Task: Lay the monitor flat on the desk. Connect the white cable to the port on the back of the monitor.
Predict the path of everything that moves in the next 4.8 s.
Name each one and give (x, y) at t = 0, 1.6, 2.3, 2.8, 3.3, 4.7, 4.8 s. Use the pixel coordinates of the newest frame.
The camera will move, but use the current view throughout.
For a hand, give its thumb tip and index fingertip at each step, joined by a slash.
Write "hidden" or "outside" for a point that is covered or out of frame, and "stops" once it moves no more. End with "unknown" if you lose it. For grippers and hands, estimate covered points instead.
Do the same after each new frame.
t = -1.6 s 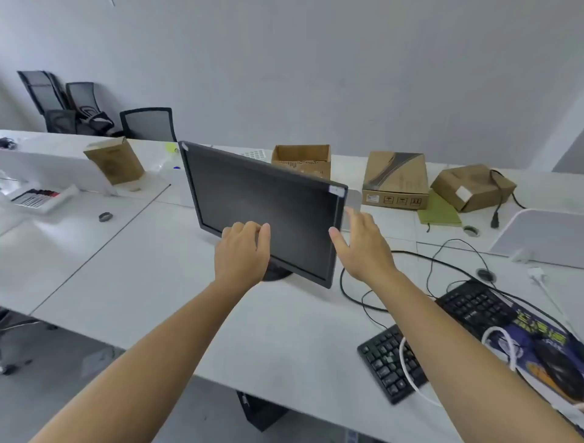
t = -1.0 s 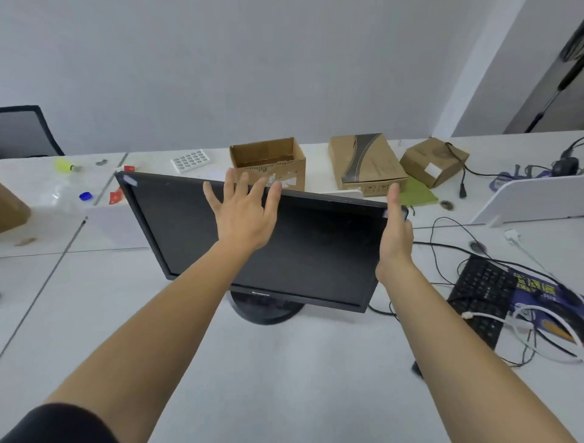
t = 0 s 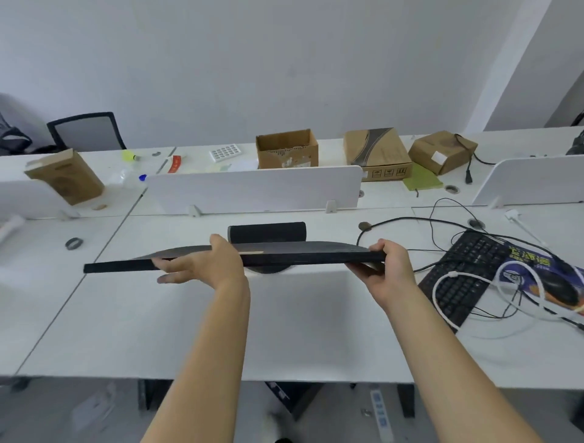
black Lenovo monitor: (246, 256) (263, 274) (285, 272) (284, 271) (282, 270) (311, 272) (311, 272)
white video cable: (506, 279) (506, 279) (506, 279) (506, 279) (506, 279) (531, 282) (536, 283)
left hand: (214, 240)/(158, 254) (236, 284)/(220, 312) (249, 262)/(247, 277) (244, 263)/(253, 269) (263, 258)/(257, 257) (469, 289)/(474, 305) (463, 284)/(472, 292)
right hand: (369, 251)/(366, 248) (284, 303)/(302, 255) (290, 309)/(327, 264) (289, 307)/(325, 265) (305, 288)/(328, 268) outside/(569, 254) outside/(571, 260)

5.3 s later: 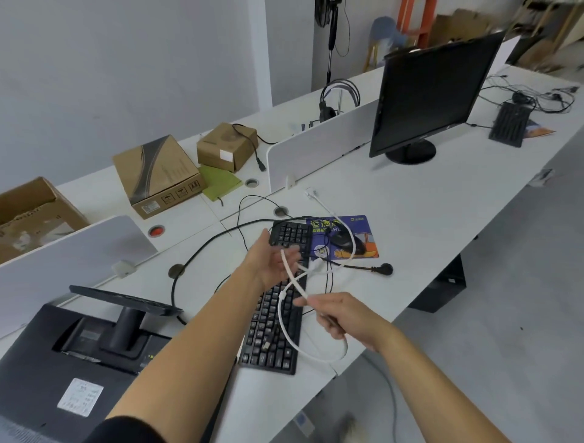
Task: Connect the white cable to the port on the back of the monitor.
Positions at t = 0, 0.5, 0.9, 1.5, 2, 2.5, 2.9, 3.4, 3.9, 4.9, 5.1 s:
white video cable: (301, 288) (300, 258) (289, 255) (233, 322) (205, 293) (192, 344) (199, 363) (165, 373) (178, 351) (166, 375) (215, 341)
left hand: (270, 232)/(289, 251) (264, 252)/(280, 253) (248, 266)/(259, 274) (105, 242)/(146, 243) outside/(11, 285) (25, 319)/(39, 305) (47, 317)/(59, 303) (58, 318)/(70, 305) (3, 306)/(30, 288) (7, 324)/(30, 320) outside/(29, 336)
right hand: (309, 297)/(294, 303) (343, 236)/(331, 248) (309, 154)/(297, 158) (233, 332)/(228, 336) (252, 278)/(257, 283) (238, 276)/(236, 254) (257, 322)/(263, 311) (154, 369)/(141, 341) (175, 352)/(164, 360) (133, 353)/(96, 345) (83, 347)/(70, 338)

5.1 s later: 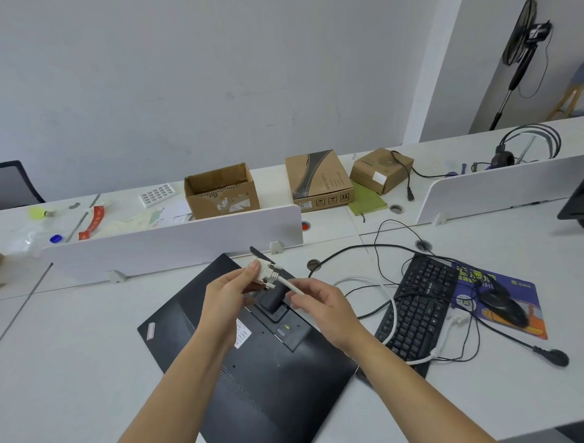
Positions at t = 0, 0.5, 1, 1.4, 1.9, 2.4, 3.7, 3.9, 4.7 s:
black Lenovo monitor: (244, 354) (244, 354) (244, 354) (237, 357) (241, 367) (227, 380) (228, 388) (227, 387) (229, 373)
white video cable: (379, 340) (329, 374) (340, 352) (379, 345) (411, 310) (402, 318) (354, 341) (356, 340) (347, 342)
left hand: (259, 262)/(269, 272) (251, 288)/(258, 298) (244, 323)/(248, 335) (267, 321)/(273, 324) (286, 353)/(289, 348) (249, 350)/(251, 343) (245, 342)/(220, 318) (205, 333)/(192, 325) (210, 314)/(197, 307)
right hand: (292, 296)/(285, 285) (264, 293)/(260, 300) (244, 345)/(253, 327) (295, 332)/(308, 323) (345, 295)/(348, 297) (350, 295)/(349, 299) (253, 320)/(259, 308) (253, 322)/(257, 309) (257, 309)/(247, 300)

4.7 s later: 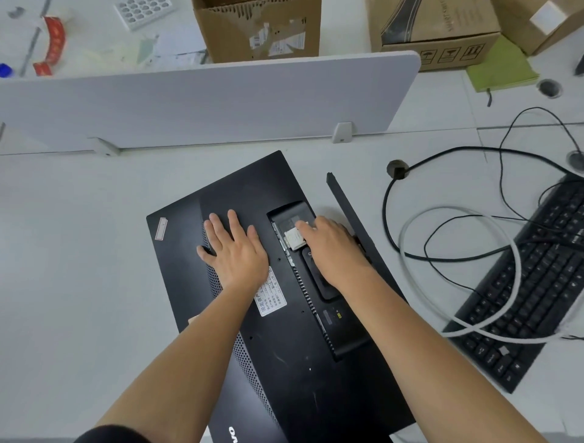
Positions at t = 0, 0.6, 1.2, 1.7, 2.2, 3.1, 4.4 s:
white video cable: (479, 324) (476, 316) (474, 318) (472, 317) stops
right hand: (320, 235)/(305, 219) (316, 241)/(298, 222) (312, 241)/(298, 221) (298, 227)/(301, 236) (300, 227)/(303, 235) (295, 225)/(301, 231) (285, 232)/(293, 230)

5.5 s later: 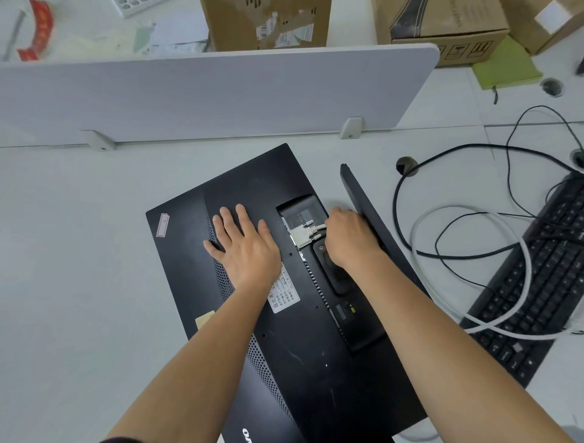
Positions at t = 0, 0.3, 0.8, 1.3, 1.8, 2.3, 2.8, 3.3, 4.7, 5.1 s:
right hand: (336, 230)/(336, 224) (335, 227)/(332, 220) (342, 238)/(337, 227) (330, 219)/(325, 218) (326, 217)/(320, 220) (326, 220)/(323, 224) (318, 214)/(313, 220) (302, 211)/(315, 222) (304, 212)/(317, 228) (304, 210)/(318, 223)

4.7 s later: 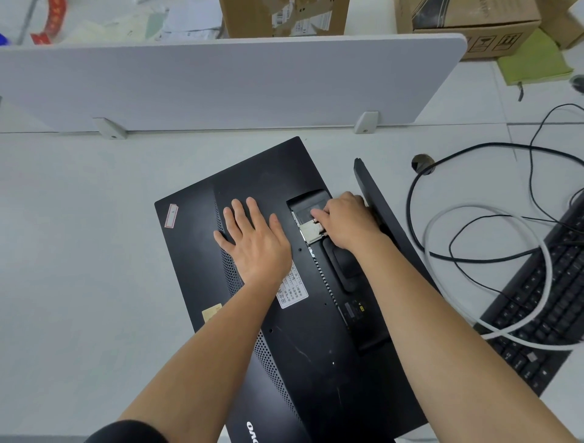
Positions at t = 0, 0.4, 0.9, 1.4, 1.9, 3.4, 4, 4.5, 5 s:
right hand: (315, 209)/(327, 225) (315, 207)/(328, 220) (316, 204)/(330, 226) (309, 209)/(324, 223) (310, 210)/(320, 221) (337, 226)/(336, 219) (330, 228)/(339, 223) (335, 239)/(338, 229) (336, 242)/(334, 229)

